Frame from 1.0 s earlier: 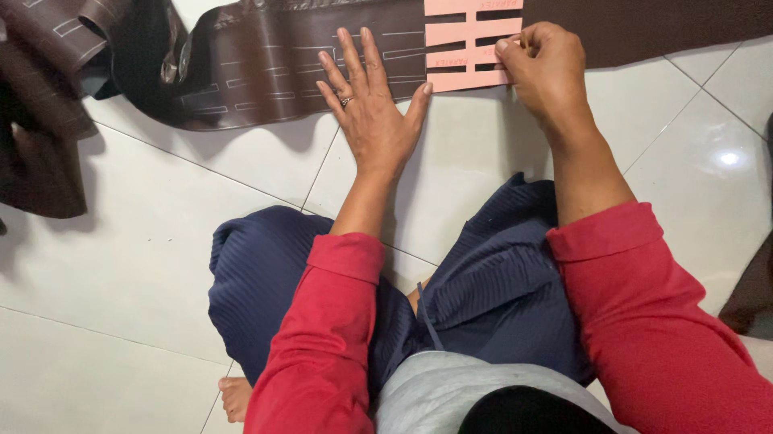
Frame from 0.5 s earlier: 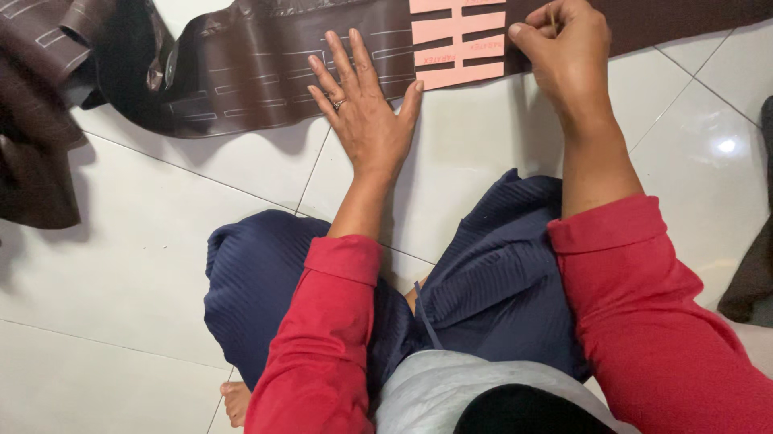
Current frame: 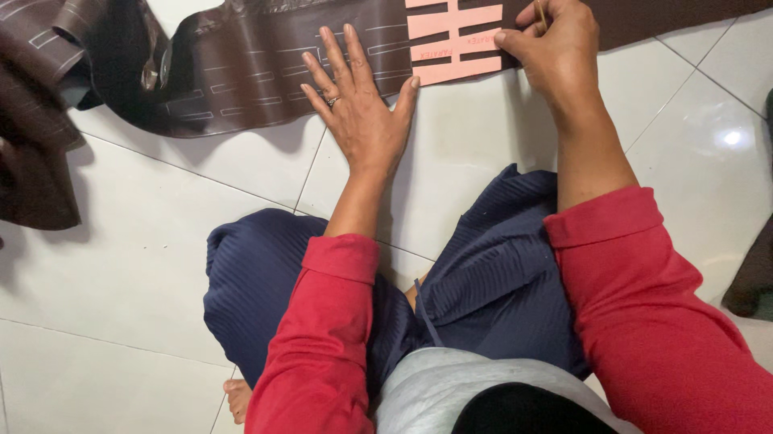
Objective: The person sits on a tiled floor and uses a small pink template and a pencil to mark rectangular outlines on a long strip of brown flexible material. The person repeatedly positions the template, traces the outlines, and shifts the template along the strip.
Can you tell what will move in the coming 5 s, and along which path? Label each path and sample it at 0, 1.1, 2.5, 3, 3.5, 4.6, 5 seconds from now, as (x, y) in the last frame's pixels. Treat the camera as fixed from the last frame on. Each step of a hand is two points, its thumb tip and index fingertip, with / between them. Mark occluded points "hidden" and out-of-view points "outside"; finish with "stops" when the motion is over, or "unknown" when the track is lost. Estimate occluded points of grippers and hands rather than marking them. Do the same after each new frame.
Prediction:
thin yellow pencil: (541, 13) (545, 11) hidden (451, 31) (439, 21) (454, 11) outside
left hand: (418, 81)/(344, 28) (485, 141)/(470, 77) (491, 136)/(478, 69) (493, 138)/(477, 72) (496, 141)/(483, 79) (494, 145)/(486, 79) (497, 143)/(485, 68)
right hand: (504, 37)/(523, 29) (504, 37)/(524, 25) outside/(551, 2) (456, 22)/(450, 31) (444, 21)/(439, 24) (463, 9)/(458, 18) outside/(490, 11)

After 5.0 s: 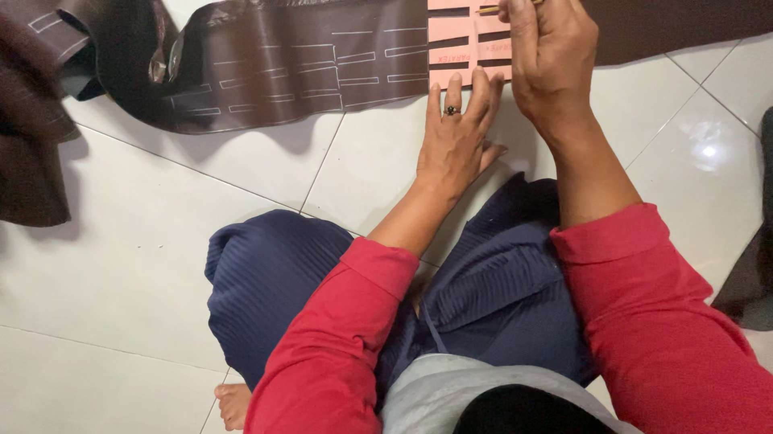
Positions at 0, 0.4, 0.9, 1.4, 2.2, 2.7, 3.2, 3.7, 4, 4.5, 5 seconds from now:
thin yellow pencil: (506, 7) (511, 10) (541, 12) (540, 22) (499, 32) (534, 31) (537, 31) (533, 51) (533, 46) (497, 55) (521, 48)
right hand: outside/(510, 19) (530, 2)/(519, 18) (571, 5)/(552, 24) (567, 8)/(548, 27) (509, 26)/(503, 35) (559, 13)/(539, 33) (564, 13)/(546, 37) (557, 28)/(542, 39) (555, 24)/(539, 37) (519, 40)/(508, 47) (537, 33)/(528, 45)

